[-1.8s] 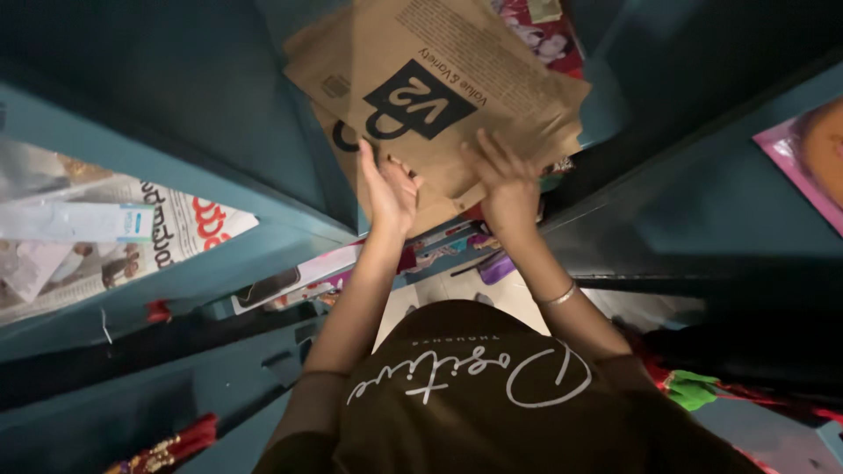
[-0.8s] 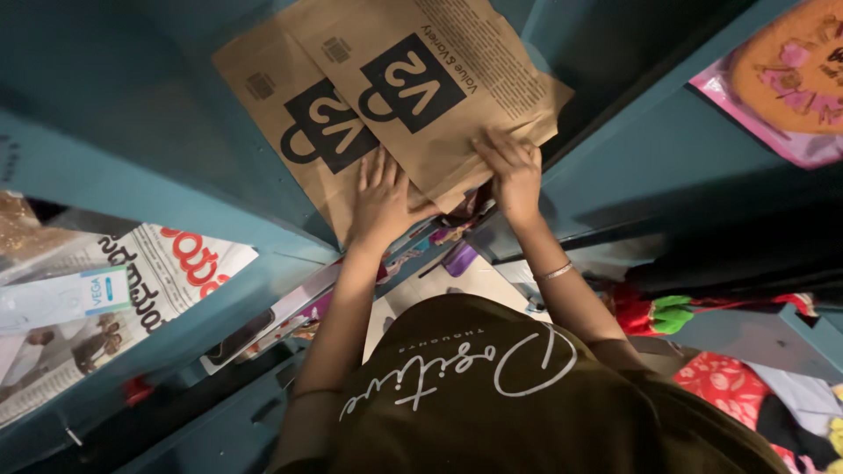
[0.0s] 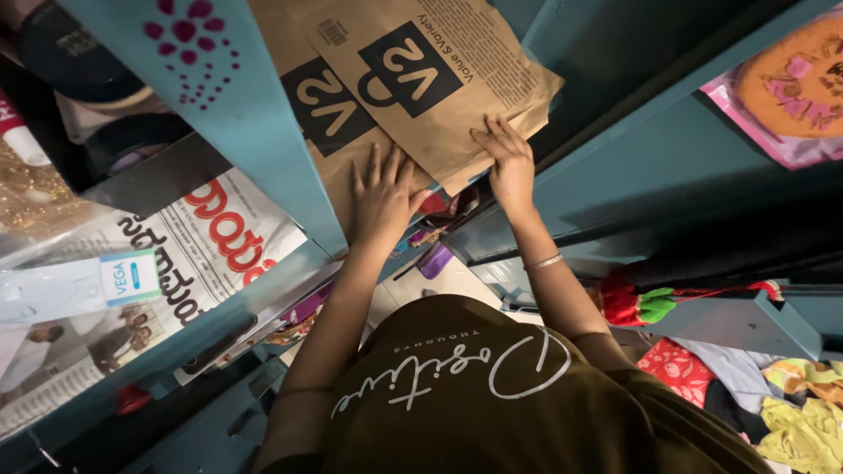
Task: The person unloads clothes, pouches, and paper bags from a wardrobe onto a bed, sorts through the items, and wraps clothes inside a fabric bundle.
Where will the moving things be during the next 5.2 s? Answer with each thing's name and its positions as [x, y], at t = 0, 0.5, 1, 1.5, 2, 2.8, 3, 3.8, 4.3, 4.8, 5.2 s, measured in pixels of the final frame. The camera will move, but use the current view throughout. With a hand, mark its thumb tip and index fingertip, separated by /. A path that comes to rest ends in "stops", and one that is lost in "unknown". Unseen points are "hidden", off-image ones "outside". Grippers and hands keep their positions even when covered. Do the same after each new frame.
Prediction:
brown V2 paper bag: [432, 68] [428, 64] [423, 68] [427, 69] [420, 53] [422, 57] [415, 70] [422, 52] stops
brown V2 paper bag: [336, 118] [333, 116] [337, 120] [316, 112] stops
left hand: [430, 192]/[410, 156] [424, 186]/[406, 157] [418, 184]/[397, 161] [430, 149]/[425, 126] [463, 117]/[461, 93] [470, 109]/[467, 82] [497, 84]/[501, 66] [509, 57]/[500, 24] [510, 47]/[506, 26] [507, 50]/[513, 37] [506, 52]/[509, 38]
right hand: [497, 157]/[476, 132] [477, 168]/[462, 130] [467, 165]/[444, 137] [460, 171]/[443, 144] [526, 98]/[524, 90] [532, 88]/[523, 65] [527, 86]/[517, 70] [534, 74]/[526, 51] [531, 68]/[526, 46] [533, 68]/[527, 45] [537, 64]/[530, 47]

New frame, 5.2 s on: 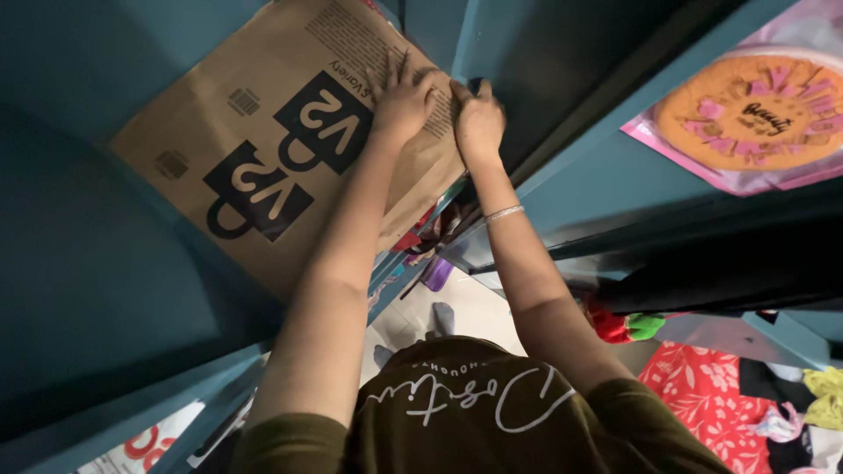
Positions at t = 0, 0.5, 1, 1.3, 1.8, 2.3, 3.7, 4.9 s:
brown V2 paper bag: [342, 111] [342, 111] [340, 107] [333, 115] [326, 133] [314, 154] [341, 144] [406, 277]
left hand: [433, 91]/[434, 74] [433, 89]/[422, 60] [437, 87]/[419, 54] [433, 91]/[418, 60] [397, 160]/[377, 138] [377, 259]/[311, 222] [386, 245]/[358, 218] [396, 270]/[375, 235]
right hand: [466, 100]/[454, 83] [466, 98]/[456, 83] [464, 98]/[460, 86] [449, 115]/[446, 95] [415, 135]/[414, 115] [353, 239]/[331, 216] [367, 202]/[365, 187] [504, 351]/[516, 334]

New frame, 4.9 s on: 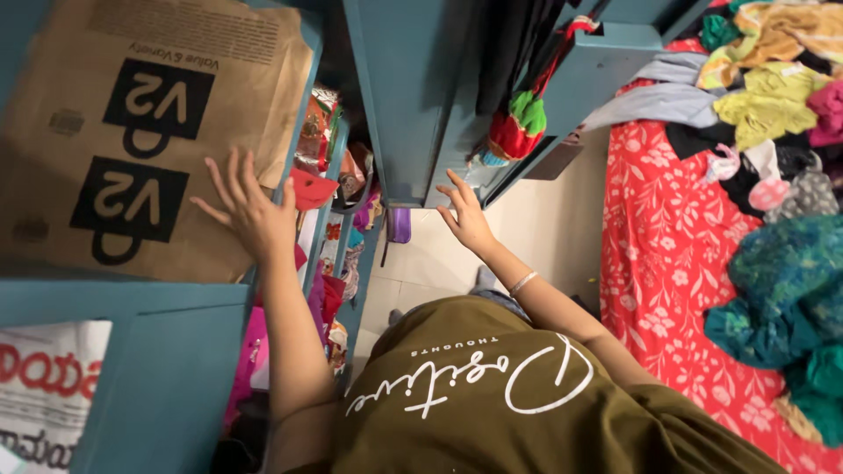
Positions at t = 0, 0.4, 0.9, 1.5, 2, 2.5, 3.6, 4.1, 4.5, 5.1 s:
light blue floral case: hidden hidden [255, 426] [255, 426] [255, 426] [255, 426] [255, 426] [255, 426] [270, 440] [399, 438]
left hand: [291, 182]/[245, 155] [383, 226]/[373, 213] [476, 284]/[467, 276] [481, 397]/[470, 396] [516, 460]/[502, 462] outside [488, 470]/outside [430, 424]/[414, 431] [423, 430]/[410, 438] [401, 473]/[381, 445]
right hand: [438, 210]/[438, 189] [467, 219]/[461, 209] [492, 239]/[485, 240] [494, 320]/[485, 321] [516, 374]/[508, 376] [540, 381]/[533, 384] [443, 385]/[432, 384] [300, 414]/[255, 415] [292, 413]/[259, 428] [385, 409]/[385, 420]

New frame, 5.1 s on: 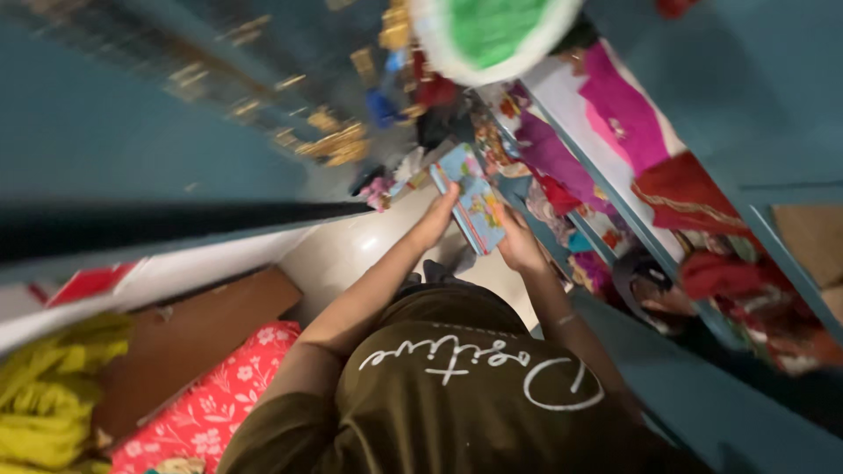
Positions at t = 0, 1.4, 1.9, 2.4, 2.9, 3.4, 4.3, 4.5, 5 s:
light blue floral case: [470, 199] [96, 188] [96, 188] hidden hidden hidden hidden hidden hidden
dark round basket with cloths and a black box: [652, 292] [652, 292] [652, 292] [652, 292] [670, 308] [628, 284] [577, 436] outside outside
left hand: [451, 184]/[474, 179] [254, 281]/[275, 273] [433, 278]/[441, 281] [579, 289]/[575, 292] [594, 295]/[588, 296] [588, 255]/[576, 259] [603, 398]/[624, 422] [562, 472]/outside outside
right hand: [502, 205]/[487, 195] [232, 247]/[234, 240] [518, 300]/[510, 290] [600, 295]/[596, 289] [655, 285]/[644, 279] [618, 290]/[614, 283] [507, 391]/[510, 390] [467, 422]/[470, 423] outside

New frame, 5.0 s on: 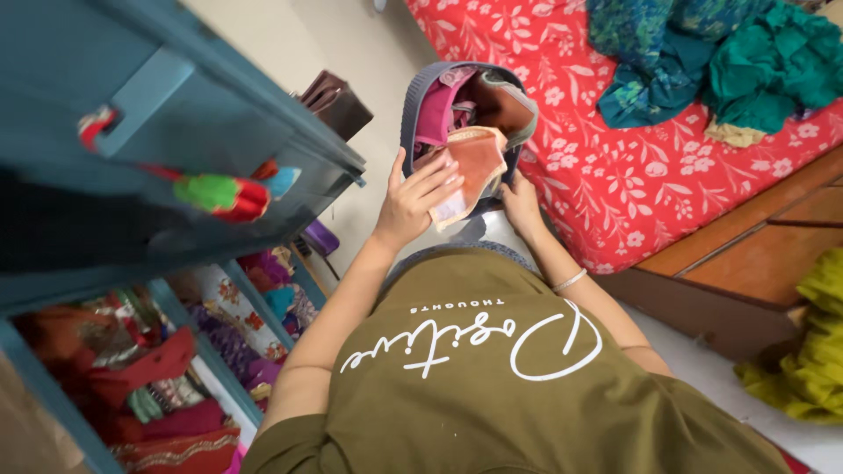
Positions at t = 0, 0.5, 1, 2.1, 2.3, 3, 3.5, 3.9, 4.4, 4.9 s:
dark round basket with cloths and a black box: [464, 140] [500, 64] outside outside outside outside outside outside outside hidden
left hand: [445, 199]/[459, 183] [456, 82]/[460, 58] outside outside outside outside outside outside outside [381, 9]/[382, 0]
right hand: [500, 186]/[495, 170] [528, 125]/[527, 112] [540, 54]/[535, 52] outside outside unknown

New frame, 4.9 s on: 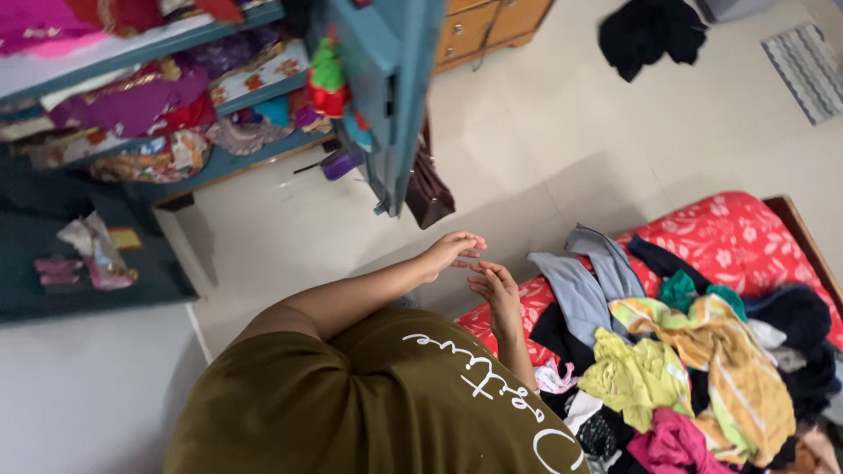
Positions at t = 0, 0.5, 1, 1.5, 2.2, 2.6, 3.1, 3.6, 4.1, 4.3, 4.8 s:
left hand: [472, 241]/[481, 244] [337, 218]/[350, 218] [177, 229]/[195, 222] [142, 231]/[159, 222] [171, 220]/[185, 212] [180, 230]/[191, 219] [179, 221]/[191, 212] [136, 197]/[151, 190] [47, 174]/[71, 169] [44, 165]/[67, 161] [24, 163]/[50, 160]
right hand: [490, 271]/[481, 265] [353, 244]/[348, 242] [214, 235]/[212, 234] [199, 218]/[195, 220] [244, 183]/[240, 188] [251, 181]/[248, 187] [257, 173]/[253, 179] [221, 161]/[217, 166] [131, 164]/[129, 170] [131, 162]/[128, 168] [114, 160]/[113, 165]

